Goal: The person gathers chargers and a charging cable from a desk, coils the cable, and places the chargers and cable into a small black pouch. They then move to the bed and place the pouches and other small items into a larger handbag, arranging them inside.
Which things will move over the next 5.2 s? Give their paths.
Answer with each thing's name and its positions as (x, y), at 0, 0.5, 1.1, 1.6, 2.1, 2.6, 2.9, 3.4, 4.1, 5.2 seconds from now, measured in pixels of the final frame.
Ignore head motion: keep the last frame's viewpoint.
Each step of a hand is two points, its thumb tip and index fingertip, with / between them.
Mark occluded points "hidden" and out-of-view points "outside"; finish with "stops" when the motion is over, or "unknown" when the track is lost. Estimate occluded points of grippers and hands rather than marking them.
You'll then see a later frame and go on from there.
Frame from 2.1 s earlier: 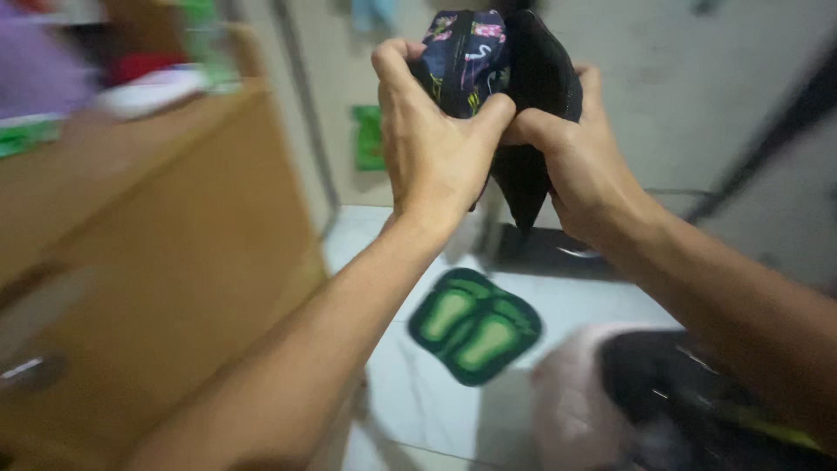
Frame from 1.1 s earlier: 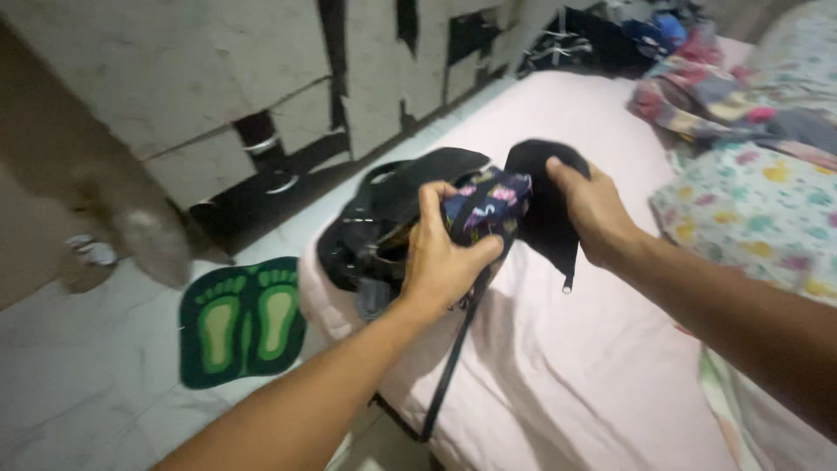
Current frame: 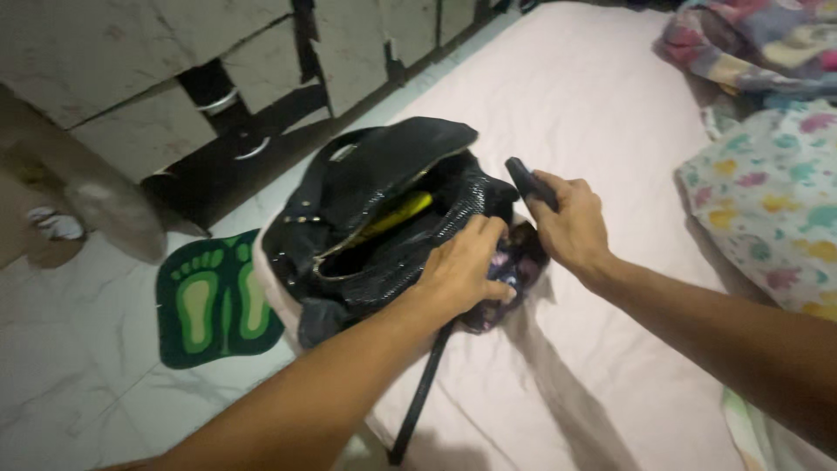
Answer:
navy floral pouch: (510, 275) (487, 285) stops
small black pouch: (531, 187) (518, 192) (518, 145) (495, 198) (527, 164) (523, 155) (502, 166) (480, 147) (518, 194) (518, 194)
black handbag: (386, 222) (386, 222) (401, 220) (379, 228) (381, 233) (381, 225) (374, 236) (379, 234) (377, 239) (369, 251)
left hand: (508, 297)/(501, 238) (486, 261)/(478, 223) (348, 186)/(364, 167) (393, 271)/(399, 230) (391, 273)/(389, 249) (379, 229)/(370, 214) (383, 238)/(380, 233) (367, 202)/(371, 210) (364, 196)/(373, 205) (437, 194)/(445, 194)
right hand: (531, 196)/(534, 171) (516, 206)/(520, 176) (538, 118)/(544, 103) (529, 167)/(531, 166) (575, 155)/(576, 155) (571, 151)/(577, 150) (529, 180)/(515, 157) (495, 211)/(491, 188) (474, 219)/(480, 213) (433, 224)/(444, 223)

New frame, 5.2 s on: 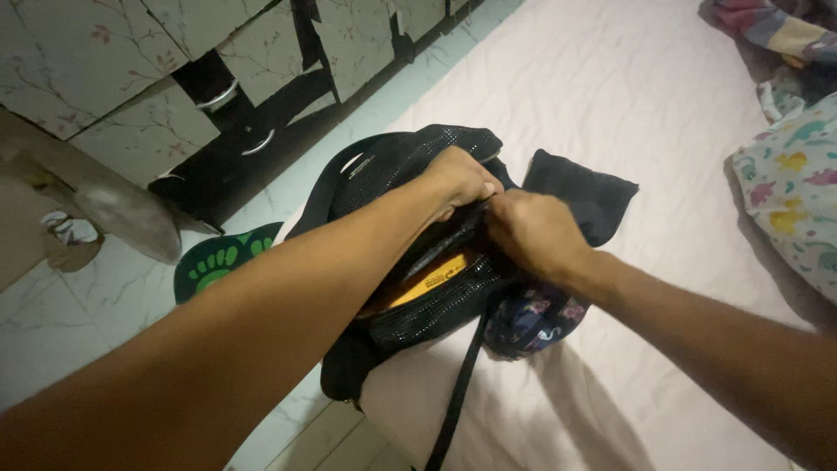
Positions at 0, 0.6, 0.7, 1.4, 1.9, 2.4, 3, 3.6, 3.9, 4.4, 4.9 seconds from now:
small black pouch: (583, 196) (583, 196) (583, 196) (609, 205) (623, 189) (564, 198) (497, 247) (449, 238) (438, 248) (437, 266) (440, 259)
black handbag: (418, 249) (434, 242) (436, 241) (440, 255) (442, 252) (425, 254) (421, 258) (423, 255) (424, 257) (434, 262) (454, 259)
left hand: (489, 187)/(498, 187) (442, 204)/(470, 174) (438, 194)/(448, 193) (455, 224)/(454, 226) (430, 204)/(448, 195) (411, 205)/(440, 185) (410, 206)/(441, 178) (418, 213)/(449, 181) (420, 216)/(446, 181) (426, 221)/(458, 179) (452, 219)/(482, 175)
right hand: (489, 223)/(501, 222) (424, 276)/(436, 273) (420, 274)/(432, 268) (597, 199)/(588, 206) (640, 192)/(634, 197) (610, 189)/(609, 184) (528, 230)/(524, 231) (444, 239)/(451, 247) (447, 249)/(461, 248) (441, 236)/(445, 242) (459, 227)/(444, 231)

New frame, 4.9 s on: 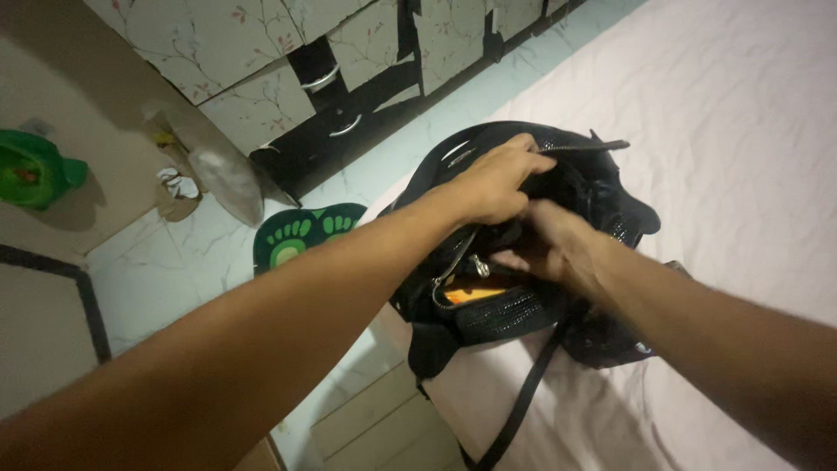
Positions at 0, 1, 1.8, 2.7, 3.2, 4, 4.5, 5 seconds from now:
small black pouch: (497, 239) (523, 239) hidden hidden hidden hidden hidden hidden
black handbag: (517, 238) (526, 242) (508, 237) (500, 226) (491, 221) (500, 235) (501, 236) (499, 242)
orange zip pouch: (471, 294) (471, 294) (471, 294) (471, 294) (471, 294) (471, 294) (471, 294) (515, 279)
left hand: (520, 199)/(555, 160) (467, 245)/(482, 234) (455, 253)/(441, 232) (446, 197)/(431, 183) (425, 157)/(405, 151) (470, 291)/(462, 243) (465, 271)/(466, 244) (468, 300)/(466, 249)
right hand: (517, 212)/(501, 215) (488, 295)/(507, 286) (596, 203)/(611, 206) (580, 188)/(572, 192) (558, 266)/(535, 257) (567, 272)/(528, 269) (568, 283)/(530, 267) (523, 291)/(533, 286)

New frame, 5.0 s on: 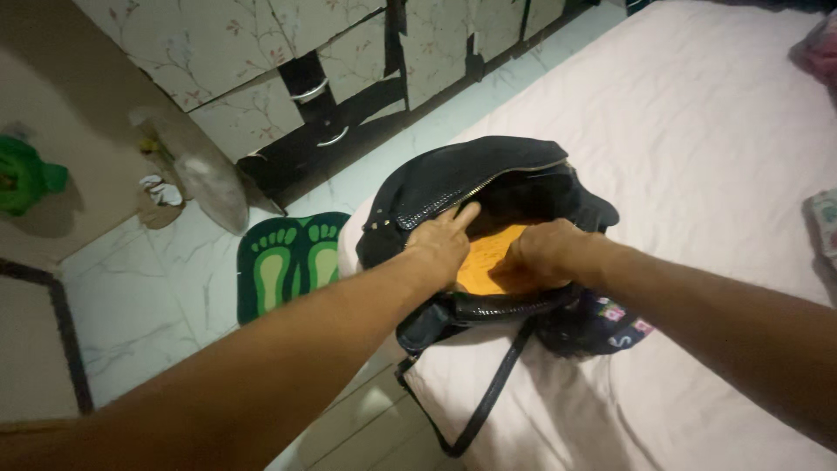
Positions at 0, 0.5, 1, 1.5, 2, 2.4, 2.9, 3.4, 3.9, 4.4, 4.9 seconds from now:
navy floral pouch: (599, 324) (599, 324) (599, 324) (599, 324) (599, 324) (599, 324) (620, 344) (610, 326) (678, 204) (523, 199) (481, 156)
black handbag: (484, 238) (489, 244) (486, 239) (491, 232) (485, 229) (481, 240) (473, 233) (479, 227) (470, 227) (454, 229) (488, 253)
orange zip pouch: (492, 262) (495, 262) (489, 270) (501, 258) (511, 240) (511, 239) (516, 228) (515, 247) (479, 228) (425, 193) (463, 225)
left hand: (453, 294)/(452, 245) (466, 293)/(466, 261) (461, 303)/(449, 264) (454, 272)/(458, 258) (457, 230)/(460, 222) (446, 225)/(466, 205) (453, 230)/(461, 219) (445, 248)/(460, 242) (421, 206)/(430, 176) (398, 180)/(401, 171) (423, 219)/(417, 202)
right hand: (505, 285)/(515, 281) (523, 272)/(540, 261) (532, 285)/(486, 270) (533, 277)/(527, 255) (557, 231)/(561, 228) (580, 221)/(573, 211) (620, 311)/(628, 335) (607, 290)/(620, 297) (702, 176)/(689, 150) (536, 155)/(572, 84) (528, 156)/(561, 80)

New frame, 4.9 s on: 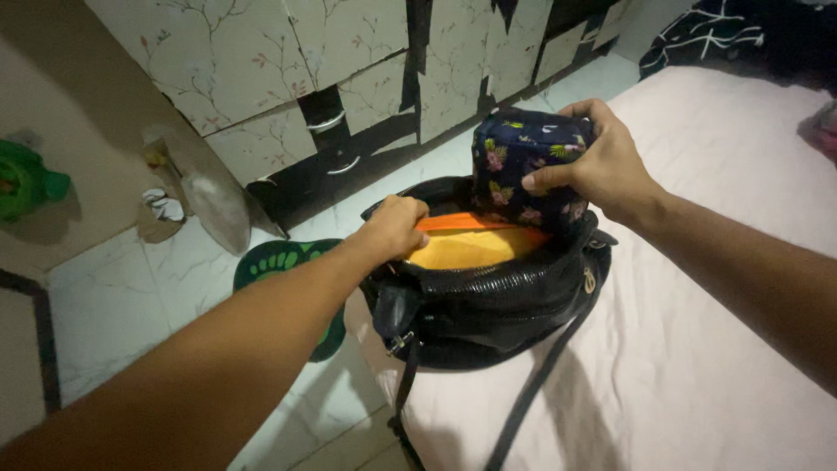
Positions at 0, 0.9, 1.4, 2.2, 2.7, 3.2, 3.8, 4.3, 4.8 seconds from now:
navy floral pouch: (530, 167) (545, 160) (553, 178) (579, 182) (575, 179) (563, 173) (568, 172) (581, 170) (581, 170)
black handbag: (487, 277) (500, 285) (502, 292) (496, 281) (507, 287) (497, 291) (486, 292) (477, 299) (470, 290)
yellow SpongeBob and blue pouch bundle: hidden hidden (469, 249) (469, 249) (470, 243) (481, 249) (501, 251) (453, 276) (475, 249)
orange zip pouch: (473, 243) (491, 255) stops
left hand: (425, 243)/(419, 226) (451, 307)/(453, 240) (460, 328)/(482, 282) (457, 218)/(440, 202) (454, 249)/(461, 218) (479, 246)/(470, 231) (488, 272)/(499, 249) (461, 267)/(467, 256) (448, 267)/(482, 251)
right hand: (529, 185)/(558, 119) (568, 169)/(574, 115) (560, 195)/(576, 133) (586, 196)/(605, 141) (579, 206)/(595, 147) (568, 202)/(592, 149) (571, 202)/(597, 149) (586, 187)/(619, 141) (585, 189)/(619, 141)

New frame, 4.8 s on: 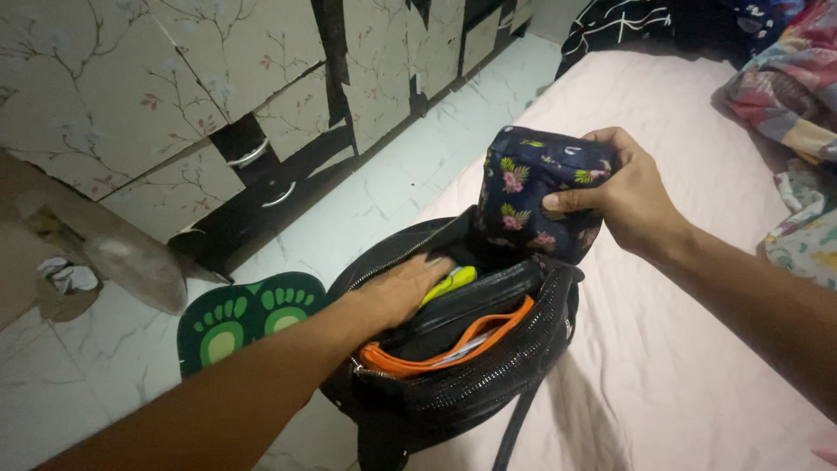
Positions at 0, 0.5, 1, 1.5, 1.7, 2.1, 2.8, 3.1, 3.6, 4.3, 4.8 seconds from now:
navy floral pouch: (544, 194) (543, 193) (539, 201) (488, 242) (476, 260) (456, 249) (470, 266) (454, 286) (528, 249) (533, 257) (533, 257)
black handbag: (451, 334) (451, 334) (451, 334) (451, 334) (451, 334) (451, 334) (449, 346) (449, 344) (464, 336) (482, 327) (477, 331)
yellow SpongeBob and blue pouch bundle: (445, 284) (440, 273) (412, 277) (359, 159) (374, 148) (406, 147) (444, 183) (419, 204) (430, 155) (442, 161) (449, 168)
left hand: (419, 291)/(452, 268) (427, 285)/(428, 271) (404, 271)/(406, 247) (361, 129)/(370, 83) (387, 128)/(409, 101) (407, 158)/(418, 143) (429, 252)/(425, 215) (399, 241)/(402, 229) (435, 199)/(427, 202) (456, 203)/(448, 200) (451, 210)/(445, 205)
right hand: (549, 201)/(576, 146) (559, 201)/(581, 146) (551, 211)/(564, 154) (518, 258)/(500, 198) (502, 276)/(481, 218) (488, 266)/(468, 217) (497, 291)/(465, 242) (481, 288)/(448, 267) (484, 278)/(457, 259) (461, 278)/(457, 260) (474, 300)/(437, 261)

